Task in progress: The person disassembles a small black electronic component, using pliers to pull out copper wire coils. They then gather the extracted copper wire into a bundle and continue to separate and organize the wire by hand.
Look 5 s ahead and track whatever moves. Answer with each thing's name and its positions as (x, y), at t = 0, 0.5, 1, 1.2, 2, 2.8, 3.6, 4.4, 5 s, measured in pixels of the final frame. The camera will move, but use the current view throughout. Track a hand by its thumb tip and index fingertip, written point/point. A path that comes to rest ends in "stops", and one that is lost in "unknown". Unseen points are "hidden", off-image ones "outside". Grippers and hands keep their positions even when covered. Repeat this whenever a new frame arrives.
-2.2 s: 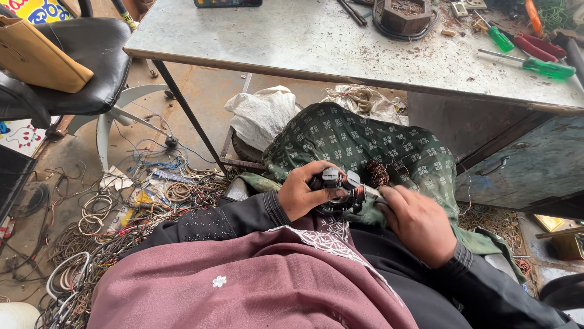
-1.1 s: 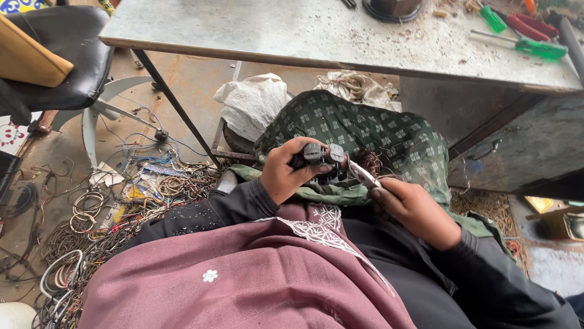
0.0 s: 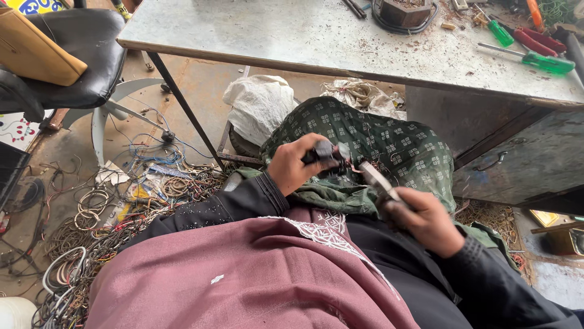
black motor stator with copper coils: (327, 157) (322, 159) (308, 143) (285, 129) (309, 152) (305, 153) (310, 167) (322, 175) (330, 181)
silver needle-nose pliers: (383, 187) (394, 183) (393, 186) (432, 168) (476, 57) (465, 58) stops
left hand: (332, 165)/(326, 144) (325, 169)/(323, 147) (313, 150)/(306, 134) (294, 131)/(282, 119) (313, 155)/(306, 140) (308, 147)/(304, 142) (311, 156)/(308, 155) (328, 171)/(326, 165) (331, 171)/(333, 169)
right hand: (387, 205)/(382, 204) (399, 196)/(410, 177) (396, 213)/(399, 196) (433, 200)/(433, 185) (479, 87)/(489, 66) (350, 199)/(349, 180) (405, 240)/(386, 220) (362, 189)/(339, 170) (360, 182)/(351, 168)

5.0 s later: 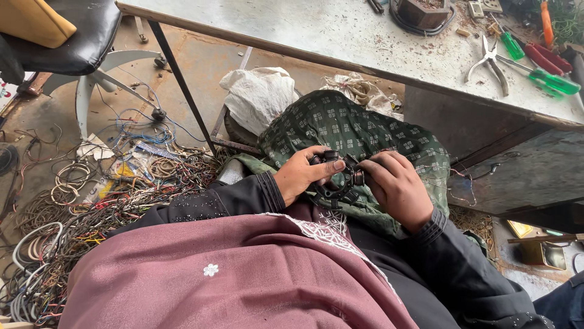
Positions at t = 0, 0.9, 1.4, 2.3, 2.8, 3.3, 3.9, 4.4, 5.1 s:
black motor stator with copper coils: (338, 175) (336, 169) (339, 198) (331, 160) (329, 164) (322, 167) (311, 149) (311, 156) (314, 158)
silver needle-nose pliers: (489, 61) (489, 61) (489, 61) (489, 61) (489, 58) (514, 105) (367, 190) (361, 191) (371, 190)
left hand: (341, 164)/(342, 162) (338, 170)/(340, 156) (324, 207)/(347, 185) (328, 174)/(339, 173) (323, 176)/(337, 171) (311, 173)/(327, 151) (315, 160)/(315, 137) (316, 169)/(319, 146) (318, 171)/(322, 149)
right hand: (368, 178)/(360, 163) (366, 188)/(363, 166) (386, 200)/(366, 180) (510, 89)/(513, 78) (505, 92)/(509, 87) (528, 116)/(527, 105) (373, 191)/(360, 191) (367, 197)/(352, 190) (384, 204)/(356, 197)

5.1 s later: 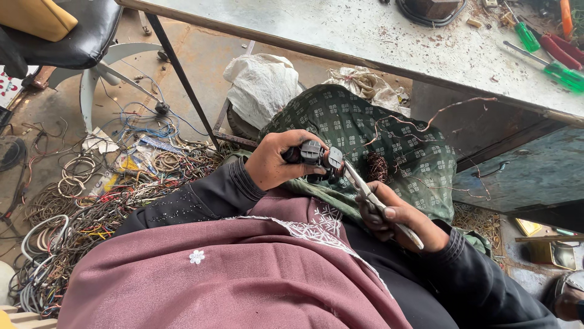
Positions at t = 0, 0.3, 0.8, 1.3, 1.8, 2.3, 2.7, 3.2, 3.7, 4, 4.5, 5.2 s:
black motor stator with copper coils: (316, 160) (313, 157) (312, 157) (315, 162) (319, 171) (321, 176) (321, 175) (320, 189) (319, 151) (318, 143) (321, 149) (302, 128)
silver needle-nose pliers: (374, 199) (374, 198) (366, 200) (373, 205) (370, 203) (368, 200) (370, 189) (366, 211) (368, 190) (369, 186) (383, 177) (383, 180)
left hand: (320, 174)/(324, 151) (318, 167)/(320, 145) (315, 166)/(318, 144) (316, 174)/(322, 150) (322, 185)/(328, 162) (323, 191)/(332, 169) (324, 188)/(332, 167) (320, 202)/(334, 181) (313, 132)/(314, 135) (314, 127)/(313, 128) (328, 156)/(323, 135) (307, 122)/(303, 107)
right hand: (388, 210)/(359, 199) (387, 208)/(361, 201) (393, 228)/(364, 196) (379, 238)/(365, 199) (391, 223)/(364, 197) (374, 234)/(362, 190) (377, 207)/(373, 177) (378, 212)/(367, 224) (380, 192)/(365, 212) (379, 193)/(367, 204) (390, 190)/(380, 191) (393, 199)/(400, 202)

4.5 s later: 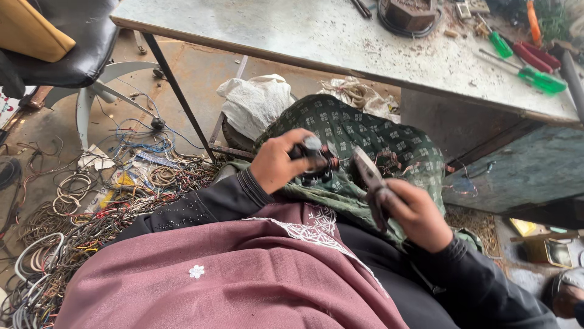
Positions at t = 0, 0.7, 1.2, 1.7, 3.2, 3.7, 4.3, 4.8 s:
black motor stator with copper coils: (314, 157) (296, 138) (296, 140) (294, 144) (320, 167) (326, 178) (321, 166) (323, 164)
silver needle-nose pliers: (373, 182) (373, 185) (377, 193) (392, 173) (365, 191) (368, 190) (376, 186) (388, 174)
left hand: (321, 164)/(316, 144) (300, 132)/(296, 119) (297, 129)/(299, 124) (291, 123)/(290, 135) (326, 169)/(322, 153) (329, 185)/(328, 164) (319, 154)/(318, 143) (328, 174)/(327, 152)
right hand: (381, 195)/(372, 197) (384, 204)/(391, 206) (391, 214)/(393, 208) (401, 183)/(389, 171) (369, 200)/(361, 193) (367, 202)/(362, 201) (375, 199)/(372, 198) (389, 189)/(395, 186)

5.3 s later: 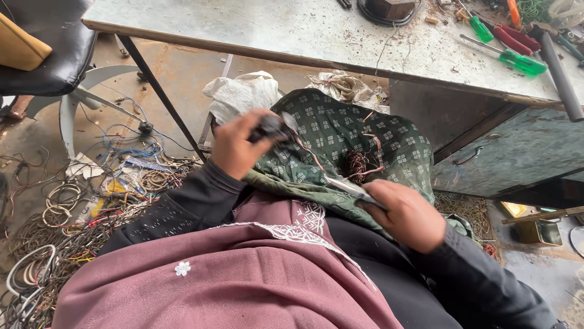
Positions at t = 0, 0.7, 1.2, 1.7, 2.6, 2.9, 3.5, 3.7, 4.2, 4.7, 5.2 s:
black motor stator with copper coils: (275, 129) (259, 135) (248, 126) (256, 135) (280, 144) (282, 158) (280, 144) (279, 144) (292, 142) (297, 147) (297, 145)
silver needle-nose pliers: (353, 191) (393, 184) (449, 180) (490, 106) (470, 55) stops
bundle of copper wire: (356, 165) (356, 165) (356, 165) (356, 165) (356, 165) (356, 165) (356, 165) (356, 165) (356, 165) (352, 165) (370, 158)
left hand: (286, 137)/(275, 117) (261, 137)/(251, 114) (256, 122)/(243, 109) (266, 133)/(254, 118) (290, 146)/(278, 131) (291, 154)/(288, 145) (283, 141)/(283, 129) (290, 147)/(281, 126) (297, 132)/(289, 126) (297, 134)/(283, 129) (303, 148)/(285, 113)
right hand: (366, 206)/(369, 196) (414, 205)/(404, 183) (456, 202)/(441, 187) (495, 123)/(481, 119) (352, 249)/(321, 220) (333, 177)/(313, 154) (343, 166)/(331, 156) (358, 168)/(344, 156) (368, 164)/(352, 152) (354, 179)/(360, 154) (373, 171)/(373, 144)

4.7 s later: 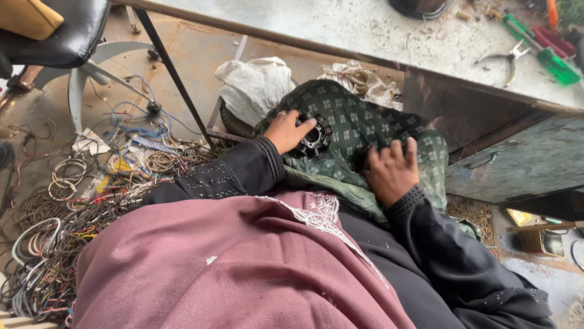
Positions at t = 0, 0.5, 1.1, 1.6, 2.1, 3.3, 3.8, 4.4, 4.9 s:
bundle of copper wire: (367, 159) (386, 153) (479, 136) (510, 99) (470, 93) (386, 97) (391, 92) (399, 110) (387, 84)
left hand: (313, 123)/(299, 117) (319, 137)/(304, 101) (258, 55)/outside (309, 115)/(301, 38) (412, 155)/(430, 72) (385, 95)/(390, 84) (392, 110)/(396, 70) (400, 120)/(408, 94) (377, 94)/(393, 65)
right hand: (366, 173)/(375, 148) (388, 165)/(390, 139) (514, 152)/(510, 115) (534, 128)/(554, 84) (463, 129)/(484, 75) (453, 116)/(448, 102) (364, 147)/(371, 120) (423, 117)/(461, 84) (437, 112)/(464, 74)

